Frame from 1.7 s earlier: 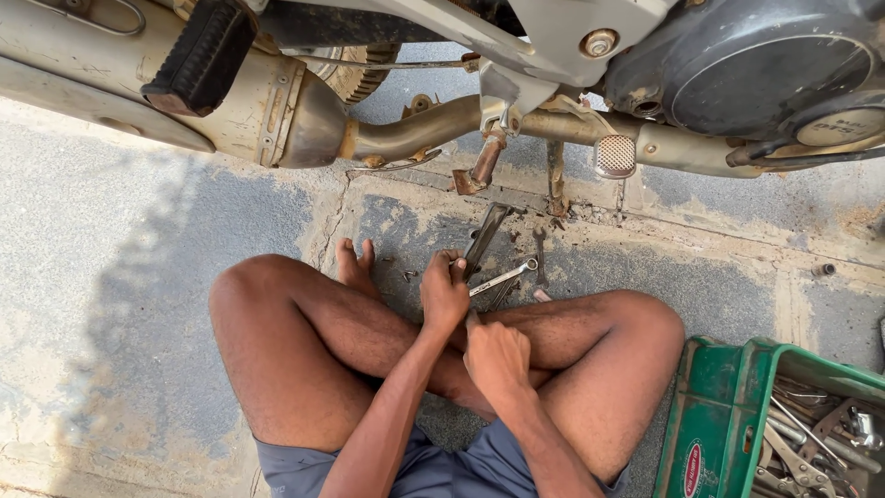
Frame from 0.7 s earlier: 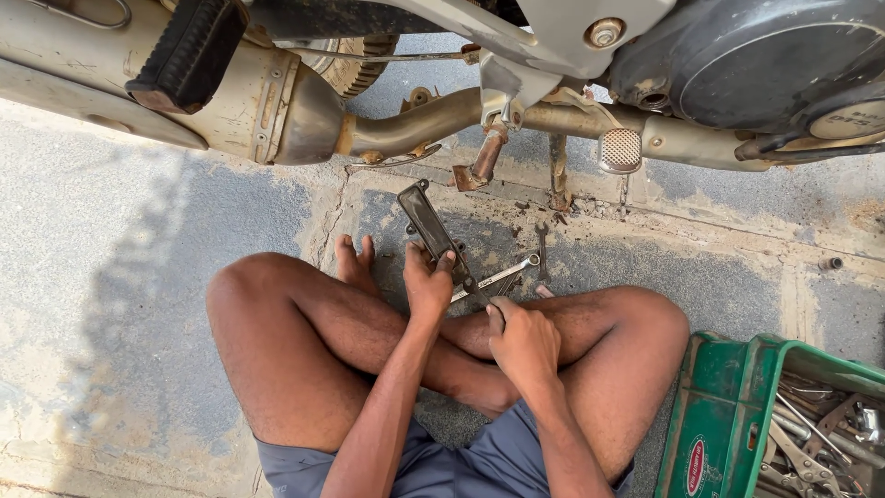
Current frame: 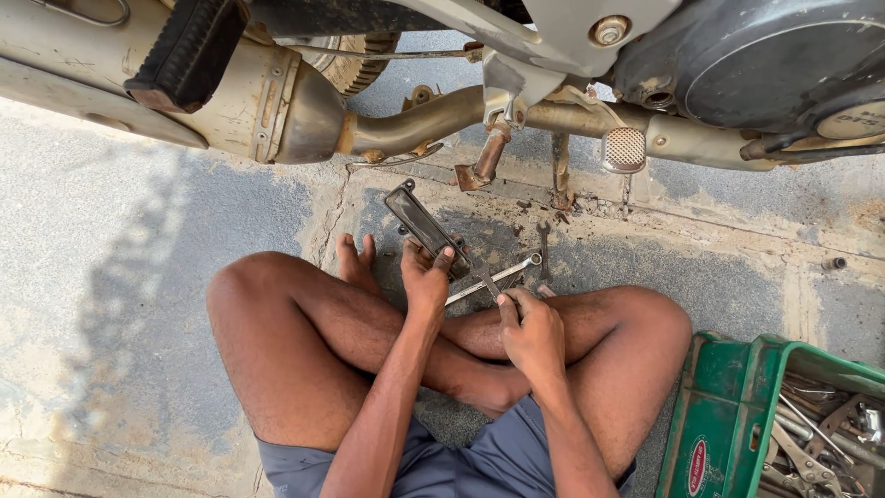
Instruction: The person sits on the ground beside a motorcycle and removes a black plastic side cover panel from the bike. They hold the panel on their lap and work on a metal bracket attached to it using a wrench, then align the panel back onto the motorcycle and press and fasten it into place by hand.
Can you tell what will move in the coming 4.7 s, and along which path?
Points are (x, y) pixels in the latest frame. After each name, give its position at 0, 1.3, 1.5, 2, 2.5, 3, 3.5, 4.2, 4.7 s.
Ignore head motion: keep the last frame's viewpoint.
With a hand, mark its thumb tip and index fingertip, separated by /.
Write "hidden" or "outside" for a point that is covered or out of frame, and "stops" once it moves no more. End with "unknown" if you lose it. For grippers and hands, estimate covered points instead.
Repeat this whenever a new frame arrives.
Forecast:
long black plastic cover: (427, 230) (425, 233) (421, 236) (420, 241) (400, 243) (400, 247) (400, 244) (402, 247) (428, 236)
rusty open-end wrench: (496, 293) (479, 283) (478, 287) (475, 288) (471, 292) (466, 293) (462, 306) (473, 306) (565, 312)
left hand: (450, 247)/(437, 236) (441, 240)/(442, 237) (437, 241)/(437, 240) (435, 247)/(433, 243) (408, 241)/(414, 236) (404, 242)/(414, 236) (404, 240)/(417, 239) (381, 236)/(414, 217) (401, 230)/(439, 212)
right hand: (502, 296)/(503, 295) (485, 289)/(489, 311) (481, 291)/(485, 316) (480, 293)/(487, 320) (479, 295)/(475, 327) (469, 298)/(463, 330) (466, 303)/(461, 333) (477, 316)/(470, 331) (555, 328)/(548, 314)

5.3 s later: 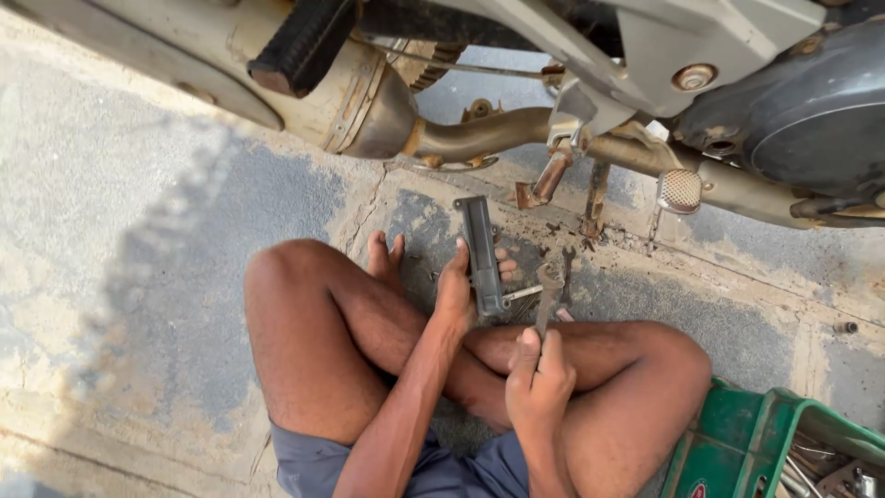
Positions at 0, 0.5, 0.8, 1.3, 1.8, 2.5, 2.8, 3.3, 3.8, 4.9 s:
long black plastic cover: (483, 256) (490, 260) (505, 277) (506, 282) (504, 278) (502, 260) (505, 258) (520, 238) (477, 258) (529, 277)
rusty open-end wrench: (545, 310) (535, 307) (530, 284) (604, 309) (558, 281) (555, 281) (552, 280) (566, 278) (575, 275) hidden
left hand: (458, 240)/(496, 240) (464, 237)/(505, 243) (487, 247)/(521, 275) (493, 250)/(519, 282) (494, 246)/(516, 279) (501, 256)/(502, 260) (502, 256)/(503, 258) (505, 247)/(515, 236) (480, 260)/(481, 257) (516, 296)/(516, 259)
right hand: (530, 331)/(523, 345) (529, 328)/(530, 336) (533, 296)/(541, 308) (579, 315)/(561, 320) (558, 290)/(543, 309) (544, 300)/(531, 309) (541, 301)/(530, 310) (559, 303)/(546, 308) (577, 285)/(571, 295) (561, 265)/(559, 263)

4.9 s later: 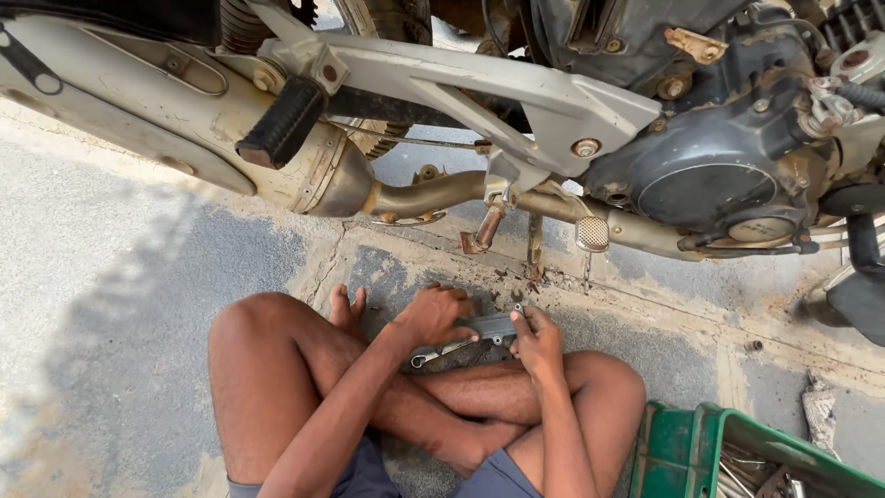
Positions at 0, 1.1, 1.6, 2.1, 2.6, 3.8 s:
long black plastic cover: (483, 328) outside outside outside outside (735, 6)
left hand: (472, 346)/(470, 312) (593, 68)/(580, 49) (610, 8)/(580, 6) outside/(554, 35) (610, 2)/(549, 45) outside
right hand: (511, 314)/(510, 313) (549, 303)/(530, 313) (540, 308)/(525, 315) (541, 310)/(525, 318) (539, 312)/(524, 319) (533, 312)/(520, 320)

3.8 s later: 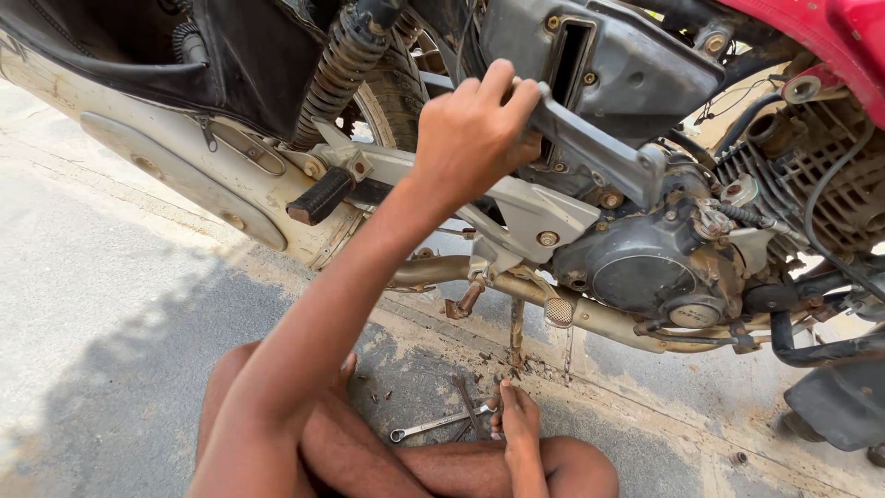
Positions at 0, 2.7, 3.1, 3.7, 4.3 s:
long black plastic cover: (588, 142) (563, 105) (566, 98) (556, 105) (567, 91)
left hand: (528, 130)/(523, 93) (564, 38)/(580, 16) (571, 41)/(568, 14) (550, 32)/(551, 22) (559, 126)/(518, 126)

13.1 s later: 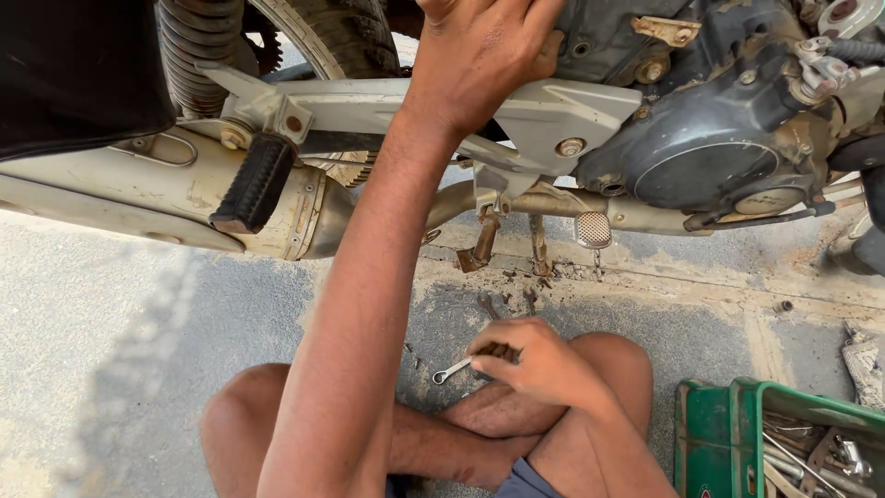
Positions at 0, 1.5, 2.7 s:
long black plastic cover: (570, 21) outside (554, 1)
small dark screw: (473, 354) (576, 50) hidden
left hand: (533, 22)/outside (553, 49)/outside (535, 40)/outside
right hand: (475, 361)/(472, 351) (571, 58)/(586, 56) (578, 21)/(594, 62)

